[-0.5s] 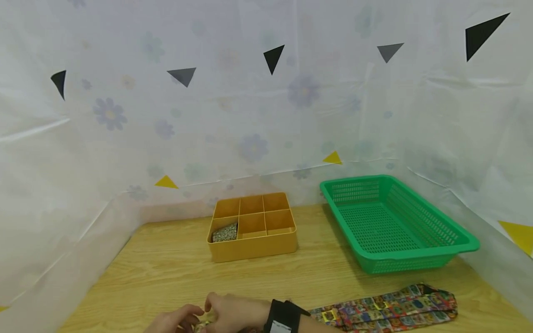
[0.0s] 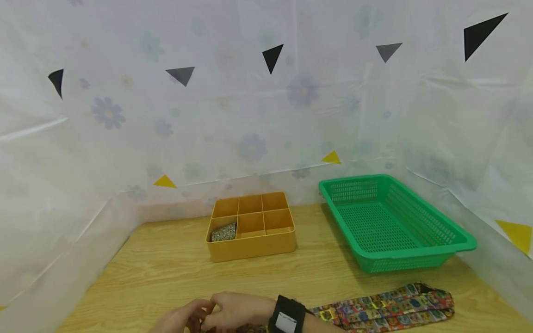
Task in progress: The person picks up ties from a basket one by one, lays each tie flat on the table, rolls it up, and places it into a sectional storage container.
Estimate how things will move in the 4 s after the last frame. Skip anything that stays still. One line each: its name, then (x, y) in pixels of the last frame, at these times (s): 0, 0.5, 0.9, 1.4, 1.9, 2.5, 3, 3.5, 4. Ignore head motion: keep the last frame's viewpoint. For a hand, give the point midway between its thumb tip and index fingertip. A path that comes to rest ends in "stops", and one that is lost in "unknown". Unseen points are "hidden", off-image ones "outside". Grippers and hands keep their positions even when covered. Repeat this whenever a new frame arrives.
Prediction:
colorful patterned tie: (355, 314) (355, 314) (355, 313) (357, 314) (360, 312) (360, 313) (363, 313) (368, 313) (369, 312)
right hand: (206, 323) (208, 321) (209, 319) (215, 321) (218, 322) (224, 319) (227, 321) (234, 320) (235, 325)

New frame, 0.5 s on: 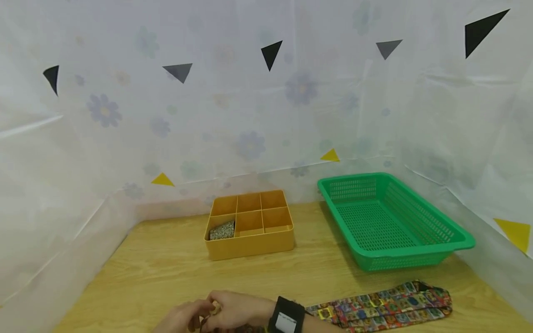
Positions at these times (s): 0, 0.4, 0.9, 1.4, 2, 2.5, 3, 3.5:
colorful patterned tie: (353, 313) (354, 312) (355, 312) (358, 311) (358, 311) (361, 311) (366, 311) (367, 311)
right hand: (206, 320) (208, 318) (214, 320) (217, 321) (222, 318) (225, 320) (233, 318) (233, 324)

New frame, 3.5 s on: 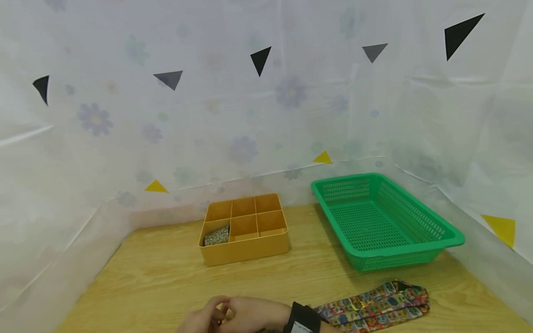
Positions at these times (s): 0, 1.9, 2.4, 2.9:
right hand: (219, 330) (231, 323) (238, 322) (244, 323)

